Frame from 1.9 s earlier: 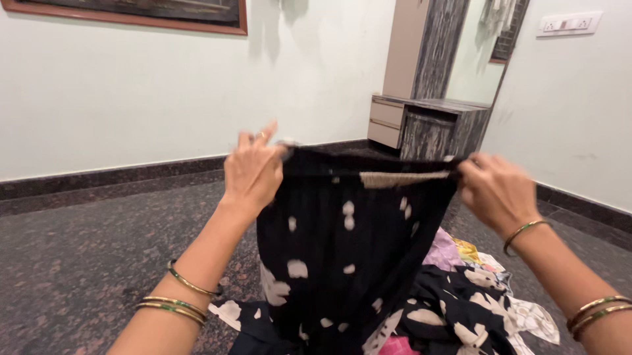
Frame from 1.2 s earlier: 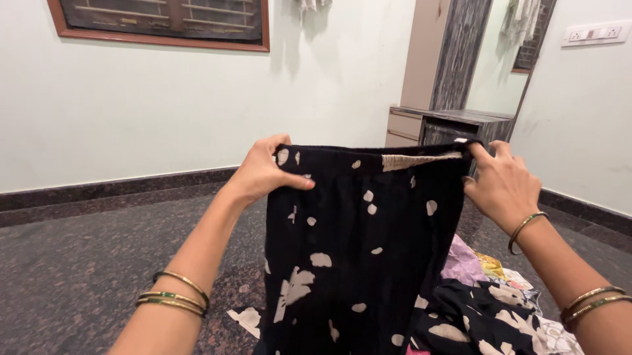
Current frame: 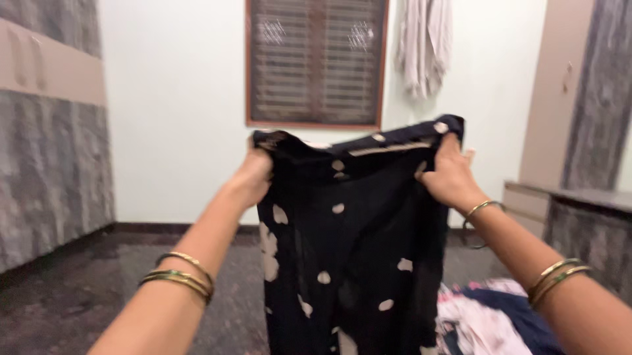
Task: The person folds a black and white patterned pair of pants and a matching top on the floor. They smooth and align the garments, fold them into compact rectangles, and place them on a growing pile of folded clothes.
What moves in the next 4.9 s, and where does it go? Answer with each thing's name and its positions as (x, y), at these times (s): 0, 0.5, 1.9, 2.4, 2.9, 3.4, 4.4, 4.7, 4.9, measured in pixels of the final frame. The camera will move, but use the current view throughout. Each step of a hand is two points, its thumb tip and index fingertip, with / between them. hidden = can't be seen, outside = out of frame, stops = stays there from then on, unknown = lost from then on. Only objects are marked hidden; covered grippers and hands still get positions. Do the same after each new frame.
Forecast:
black pants with white floral print: (354, 256) (313, 238) (338, 231) (347, 235) (346, 219) (345, 238) (326, 257) (336, 244) (340, 230)
left hand: (273, 144)/(277, 135) (239, 108)/(245, 104) (242, 68)/(256, 70) (259, 99)/(246, 85) (257, 38)/(242, 13) (239, 88)/(253, 80) (325, 151)/(315, 126) (297, 131)/(294, 117) (292, 90)/(277, 88)
right hand: (419, 166)/(449, 124) (434, 135)/(444, 125) (445, 106)/(476, 100) (453, 100)/(459, 97) (487, 55)/(500, 33) (478, 104)/(466, 95) (328, 182)/(343, 109) (351, 142)/(307, 140) (361, 89)/(327, 103)

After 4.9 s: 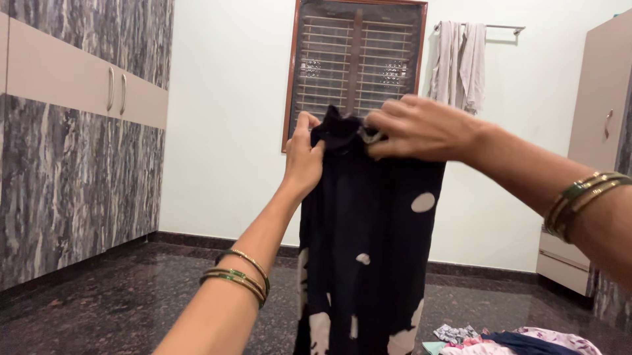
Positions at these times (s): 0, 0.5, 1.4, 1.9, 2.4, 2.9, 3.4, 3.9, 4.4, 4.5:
black pants with white floral print: (367, 256) (392, 233) (391, 224) (392, 230) (403, 232) (410, 236) (402, 231) (336, 209) (338, 237) (343, 229)
left hand: (329, 131)/(316, 129) (328, 200)/(325, 206) (364, 241)/(348, 197) (370, 231)/(350, 210) (381, 240)/(365, 232) (384, 237)/(369, 234) (380, 224)/(370, 217) (282, 159)/(276, 165) (281, 217)/(278, 190) (278, 221)/(275, 190)
right hand: (389, 132)/(360, 143) (418, 94)/(405, 77) (436, 73)/(423, 66) (434, 80)/(417, 71) (439, 81)/(424, 73) (441, 84)/(428, 79) (443, 75)/(426, 69) (452, 81)/(453, 69) (437, 88)/(423, 82) (421, 75)/(408, 70)

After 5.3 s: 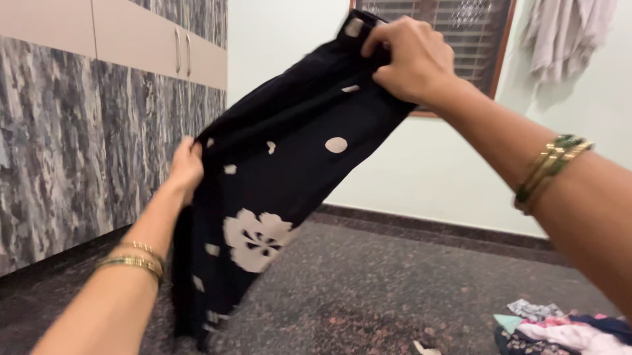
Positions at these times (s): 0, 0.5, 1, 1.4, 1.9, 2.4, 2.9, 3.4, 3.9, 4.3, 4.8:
black pants with white floral print: (262, 187) (289, 325) outside outside outside outside outside outside outside outside outside
left hand: (200, 143)/(207, 147) (303, 273)/(299, 272) (329, 339)/(325, 327) outside/(314, 352) outside outside (178, 346)/(173, 335) (183, 345)/(146, 337) (193, 343)/(192, 342) (199, 346)/(199, 339) (152, 346)/(141, 346)
right hand: (386, 76)/(368, 53) (428, 347)/(420, 319) outside outside outside outside outside/(272, 348) outside/(297, 336) outside/(299, 341) outside/(298, 339) (290, 353)/(292, 333)

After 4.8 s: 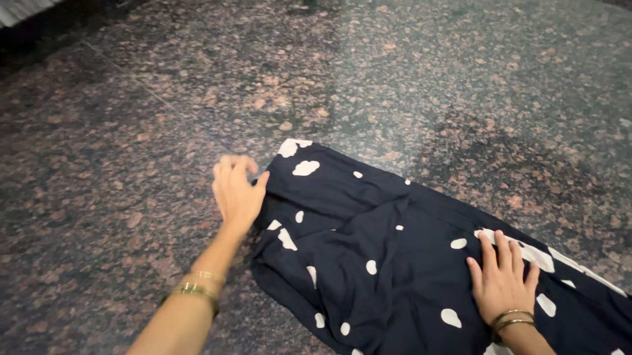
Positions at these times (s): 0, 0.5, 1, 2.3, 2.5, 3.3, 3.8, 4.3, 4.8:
black pants with white floral print: (444, 286) (439, 279) (433, 289) (407, 246) (406, 249) (408, 251) (427, 256) (428, 274) (415, 275)
left hand: (267, 176)/(253, 170) (244, 218)/(234, 218) (292, 258)/(294, 230) (267, 165)/(255, 158) (258, 178)/(271, 170) (295, 151)/(299, 141) (337, 188)/(322, 156) (243, 197)/(217, 186) (217, 225)/(195, 223)
right hand: (468, 259)/(482, 231) (330, 282)/(333, 270) (281, 250)/(279, 240) (364, 181)/(372, 168) (377, 167)/(383, 169) (370, 182)/(384, 175) (414, 213)/(412, 184) (435, 251)/(436, 219) (434, 251)/(435, 219)

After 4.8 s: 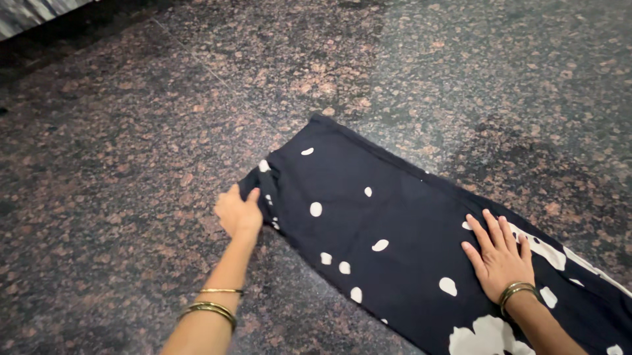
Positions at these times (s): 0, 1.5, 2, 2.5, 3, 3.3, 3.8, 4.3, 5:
black pants with white floral print: (444, 266) (462, 310) (447, 300) (522, 348) (419, 290) (407, 286) (405, 286) (425, 297) (452, 308)
left hand: (260, 192)/(240, 188) (334, 206)/(320, 179) (456, 329)/(458, 285) (425, 298)/(416, 273) (307, 207)/(323, 216) (325, 243)/(304, 219) (261, 246)/(254, 213) (337, 266)/(335, 235) (365, 259)/(368, 246)
right hand: (467, 248)/(472, 217) outside outside outside (393, 282)/(418, 247) (455, 340)/(485, 300) (457, 339)/(484, 301) (545, 346)/(610, 336) (579, 311)/(574, 273)

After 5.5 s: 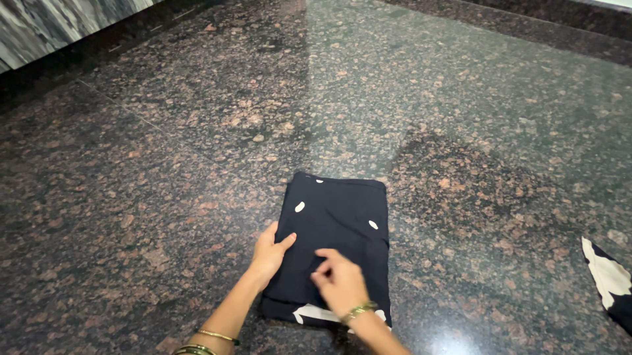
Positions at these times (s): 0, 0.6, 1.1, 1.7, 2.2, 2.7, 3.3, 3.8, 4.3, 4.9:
black pants with white floral print: (331, 248) (331, 256) (460, 200) (363, 258) (352, 253) (436, 309) hidden hidden hidden hidden
left hand: (295, 235)/(293, 226) (289, 261)/(292, 257) (335, 245)/(340, 239) (314, 257)/(309, 247) (316, 209)/(284, 206) (395, 258)/(398, 269) unknown
right hand: (317, 277)/(319, 257) (364, 262)/(359, 261) (443, 203)/(426, 179) (354, 278)/(357, 249) (394, 248)/(421, 254) (514, 329)/(494, 320) unknown

